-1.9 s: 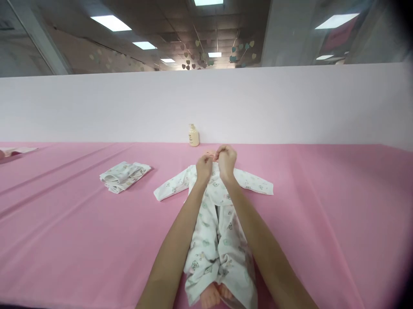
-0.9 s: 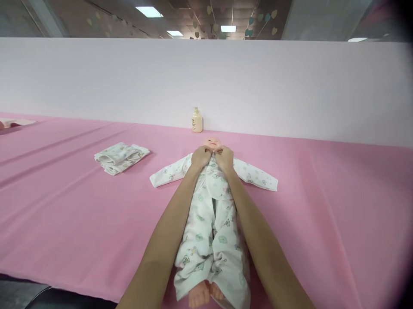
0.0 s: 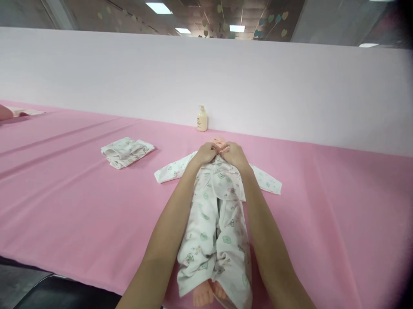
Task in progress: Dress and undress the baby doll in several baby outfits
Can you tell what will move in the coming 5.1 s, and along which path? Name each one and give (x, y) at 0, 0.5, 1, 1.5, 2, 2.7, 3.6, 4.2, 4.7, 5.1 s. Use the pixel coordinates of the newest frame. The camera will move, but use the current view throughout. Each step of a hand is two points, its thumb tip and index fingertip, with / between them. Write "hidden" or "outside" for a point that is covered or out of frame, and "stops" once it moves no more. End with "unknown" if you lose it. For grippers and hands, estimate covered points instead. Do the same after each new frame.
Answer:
white printed baby shirt: (219, 176) (220, 176) (220, 176) (220, 176) (218, 178) (218, 180) (217, 178) (217, 177) (218, 167) (218, 167)
left hand: (217, 153)/(221, 154) (213, 160)/(219, 151) (216, 156)/(220, 148) (216, 161)/(220, 153) (208, 172)/(218, 163) (210, 171)/(216, 163) (214, 169)/(218, 162) (212, 173)/(215, 164) (220, 172)/(215, 159) (219, 171)/(211, 169)
right hand: (222, 154)/(220, 152) (222, 161)/(219, 162) (225, 158)/(222, 160) (225, 163)/(227, 166) (217, 175)/(217, 173) (217, 175)/(217, 174) (216, 174)/(218, 173) (216, 173)/(216, 165) (220, 158)/(220, 160) (221, 160)/(221, 155)

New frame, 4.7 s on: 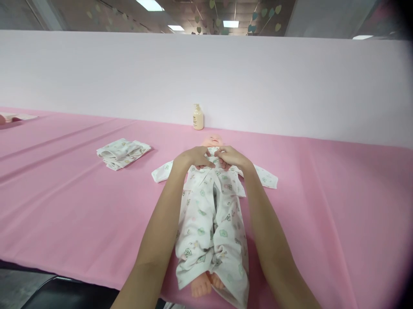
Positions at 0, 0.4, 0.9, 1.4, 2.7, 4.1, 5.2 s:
white printed baby shirt: (214, 165) (214, 164) (221, 161) (207, 155) (242, 175) stops
white printed baby pants: (212, 228) (212, 228) (212, 228) (212, 228) (214, 266) (212, 255) (207, 254)
left hand: (215, 169)/(210, 157) (214, 168)/(206, 167) (216, 166)/(212, 162) (197, 137)/(197, 133) (199, 199)/(197, 202) (198, 195)/(195, 200) (199, 195)/(195, 200)
right hand: (216, 155)/(216, 158) (216, 157)/(217, 152) (261, 152)/(258, 149) (213, 169)/(213, 158) (223, 201)/(224, 192) (222, 203)/(227, 211) (223, 202)/(227, 211)

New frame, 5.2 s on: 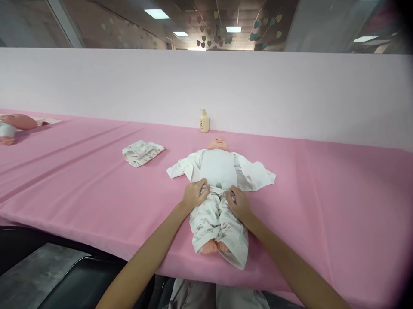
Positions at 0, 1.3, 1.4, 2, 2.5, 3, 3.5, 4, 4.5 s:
white printed baby pants: (218, 219) (218, 219) (218, 220) (218, 219) (221, 223) (217, 218) (221, 221) (222, 225) (217, 236)
left hand: (208, 185)/(205, 190) (209, 185)/(206, 190) (209, 185)/(206, 190) (209, 185)/(206, 190) (211, 213)/(207, 197) (219, 259)/(205, 205) (215, 256)/(205, 210) (214, 251)/(208, 214) (204, 246)/(211, 223)
right hand: (228, 191)/(231, 198) (227, 192)/(232, 199) (227, 192)/(231, 198) (227, 191)/(232, 198) (223, 214)/(230, 202) (222, 225)/(234, 201) (222, 225)/(233, 203) (226, 224)/(233, 215) (220, 240)/(227, 233)

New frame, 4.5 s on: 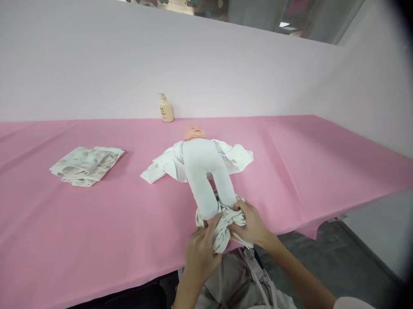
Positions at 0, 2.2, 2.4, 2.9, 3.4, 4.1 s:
white printed baby pants: (223, 223) outside outside outside outside outside
baby doll with white cloth body: (203, 160) (287, 228) stops
right hand: (231, 225)/(236, 216) outside (392, 292)/(397, 282) outside outside outside/(371, 282)

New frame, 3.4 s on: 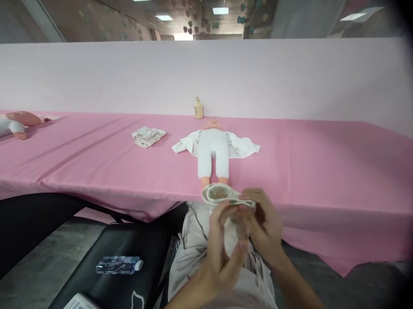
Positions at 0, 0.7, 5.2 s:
white printed baby pants: (227, 210) (242, 218) (129, 154)
left hand: (237, 236)/(220, 201) (230, 204)/(228, 197) (198, 137)/(200, 132)
right hand: (245, 206)/(241, 200) (253, 200)/(257, 186) (199, 135)/(198, 136)

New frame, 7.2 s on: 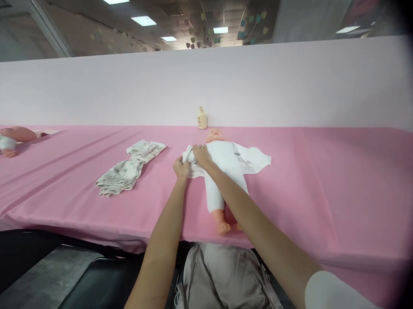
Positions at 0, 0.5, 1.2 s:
left hand: (187, 163)/(187, 156) (187, 167)/(189, 158) (207, 161)/(204, 149)
right hand: (197, 158)/(193, 150) (206, 146)/(200, 140) (208, 151)/(210, 145)

